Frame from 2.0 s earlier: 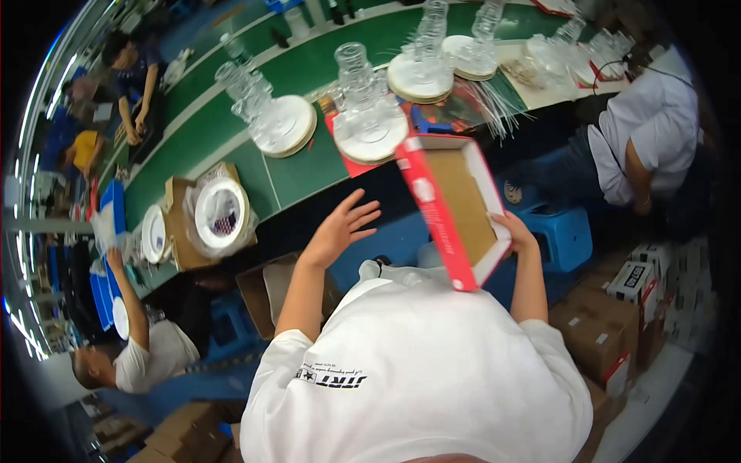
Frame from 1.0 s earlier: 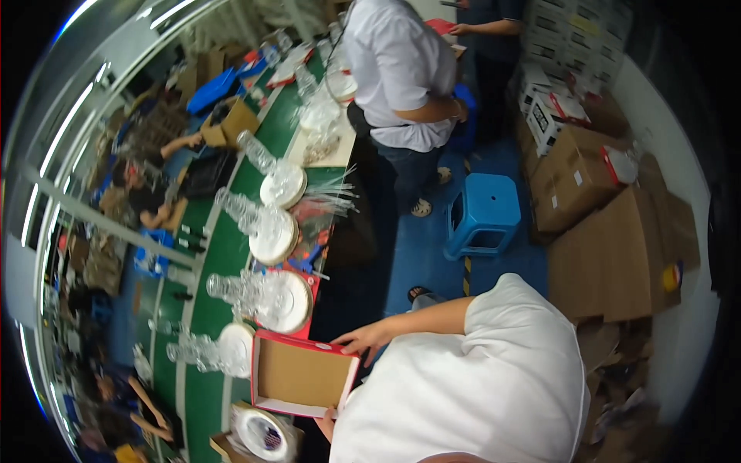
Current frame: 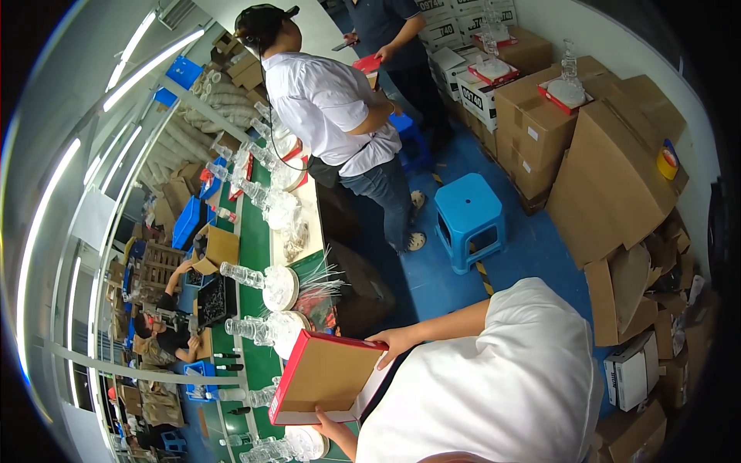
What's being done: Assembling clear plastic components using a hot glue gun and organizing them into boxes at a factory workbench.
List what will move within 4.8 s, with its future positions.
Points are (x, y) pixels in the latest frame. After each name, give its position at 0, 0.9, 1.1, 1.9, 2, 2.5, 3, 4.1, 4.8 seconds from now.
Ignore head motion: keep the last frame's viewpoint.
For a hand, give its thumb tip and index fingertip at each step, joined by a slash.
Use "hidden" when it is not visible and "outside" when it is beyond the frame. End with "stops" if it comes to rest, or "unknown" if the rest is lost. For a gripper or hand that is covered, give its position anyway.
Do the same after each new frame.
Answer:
red cardboard box lid: (328, 379) (324, 366) (323, 367) (297, 137) (307, 126) (311, 130) (293, 177) (340, 363) (334, 209)
left hand: (316, 409)/(308, 406) (308, 399)/(296, 396) (308, 399)/(297, 397) (326, 398)/(310, 396) (333, 403)/(318, 401) (334, 406)/(322, 402) (338, 408)/(328, 403) (318, 407)/(296, 408) (333, 375)/(314, 374)
right hand: (379, 370)/(362, 354) (374, 359)/(365, 345) (374, 360)/(365, 346) (334, 170)/(336, 158) (334, 156)/(337, 147) (345, 164)/(349, 152) (342, 201)/(345, 190) (383, 341)/(374, 333) (363, 202)/(365, 198)

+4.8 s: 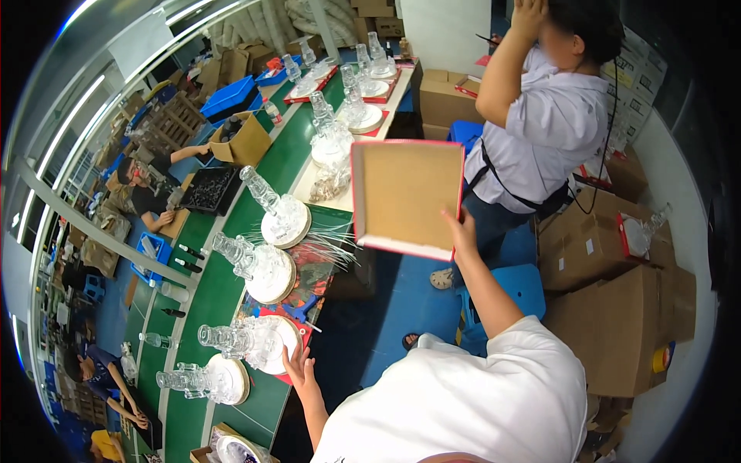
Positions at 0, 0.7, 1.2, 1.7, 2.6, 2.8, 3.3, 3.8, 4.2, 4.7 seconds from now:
red cardboard box lid: (408, 197) (334, 281) (369, 264) (451, 336) (512, 251) (521, 246) (522, 234) (603, 230) (508, 266) (483, 279)
left hand: (306, 360)/(284, 345) (314, 320)/(299, 316) (321, 285)/(318, 282) (400, 329)/(396, 318) (474, 248)/(460, 241) (483, 241)/(468, 233) (485, 239)/(475, 227) (488, 264)/(483, 247) (455, 279)/(447, 275) (451, 300)/(447, 296)
right hand: (442, 212)/(443, 208) (375, 270)/(369, 256) (421, 284)/(423, 261) (476, 385)/(486, 358) (555, 288)/(548, 277) (563, 284)/(557, 273) (553, 274)/(547, 270) (595, 247)/(595, 248) (536, 278)/(525, 278) (521, 297)/(509, 283)

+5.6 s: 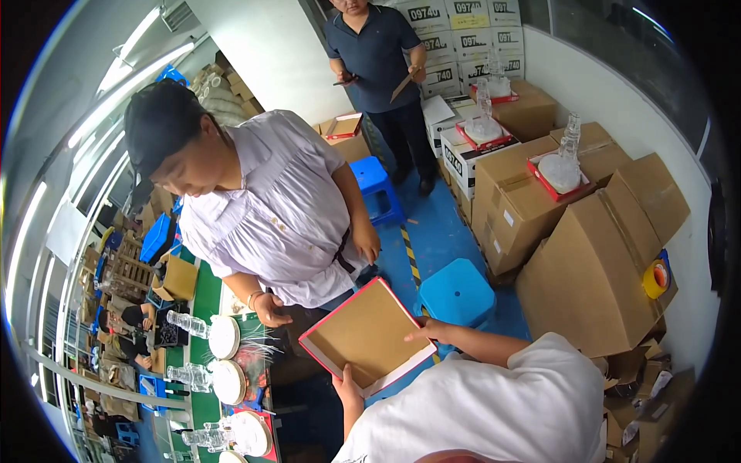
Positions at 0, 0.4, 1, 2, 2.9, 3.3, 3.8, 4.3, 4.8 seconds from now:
red cardboard box lid: (367, 336) (370, 350) (363, 344) (376, 342) (293, 365) (262, 358) (231, 317) (222, 279) (211, 291)
left hand: (347, 367)/(343, 361) (350, 380)/(346, 373) (377, 371)/(369, 359) (395, 364)/(378, 344) (262, 416)/(246, 414) (256, 392)/(249, 385) (228, 347)/(227, 349) (220, 308)/(218, 307) (229, 330)/(228, 327)
right hand: (405, 341)/(398, 329) (407, 353)/(401, 343) (401, 354)/(400, 342) (416, 361)/(412, 349) (315, 356)/(312, 345) (285, 354)/(280, 339) (245, 298)/(242, 272) (238, 257)/(235, 231) (214, 254)/(209, 240)

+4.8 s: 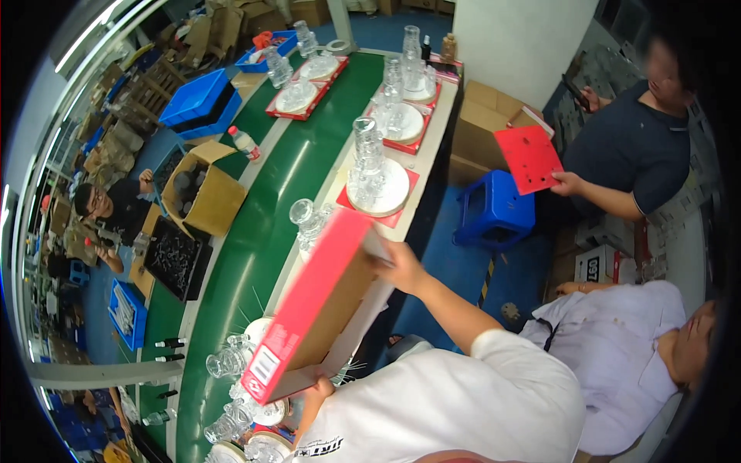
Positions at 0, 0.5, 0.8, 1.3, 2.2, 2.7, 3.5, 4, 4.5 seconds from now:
red cardboard box lid: (321, 310) (302, 306) (382, 340) (358, 416) (413, 439) (416, 443) (403, 442) (403, 439) (403, 434)
left hand: (322, 370)/(318, 361) (274, 368)/(262, 351) (351, 376)/(342, 364) (330, 446)/(315, 437) (375, 461)/(367, 450) (378, 459)/(370, 451) (367, 462)/(360, 453) (367, 458)/(357, 449) (366, 455)/(358, 447)
right hand: (370, 260)/(367, 221) (361, 247)/(371, 197) (425, 326)/(424, 322) (391, 411)/(391, 396) (450, 439)/(455, 422) (454, 443)/(460, 430) (442, 442)/(449, 427) (443, 442)/(447, 424) (443, 436)/(449, 420)

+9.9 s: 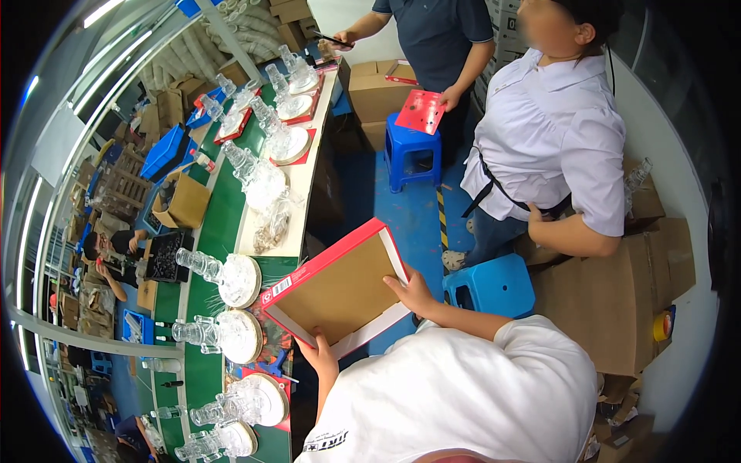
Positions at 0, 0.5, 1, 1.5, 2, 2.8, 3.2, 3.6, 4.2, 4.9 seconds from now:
red cardboard box lid: (339, 289) (342, 289) (341, 289) (339, 289) (338, 287) (389, 158) (408, 142) (423, 176) (386, 213) (419, 168)
left hand: (316, 332)/(306, 323) (319, 331)/(307, 323) (318, 332)/(307, 323) (317, 330)/(309, 323) (313, 328)/(304, 319) (313, 325)/(293, 315) (316, 328)/(300, 317) (321, 327)/(306, 316) (319, 332)/(306, 321) (319, 335)/(308, 325)
right hand: (384, 278)/(387, 270) (387, 279)/(390, 266) (387, 279)/(390, 267) (384, 278)/(386, 265) (384, 287)/(378, 265) (422, 216)/(415, 206) (436, 187)/(435, 184) (441, 185)/(435, 177) (396, 245)/(386, 249) (405, 223)/(381, 226)

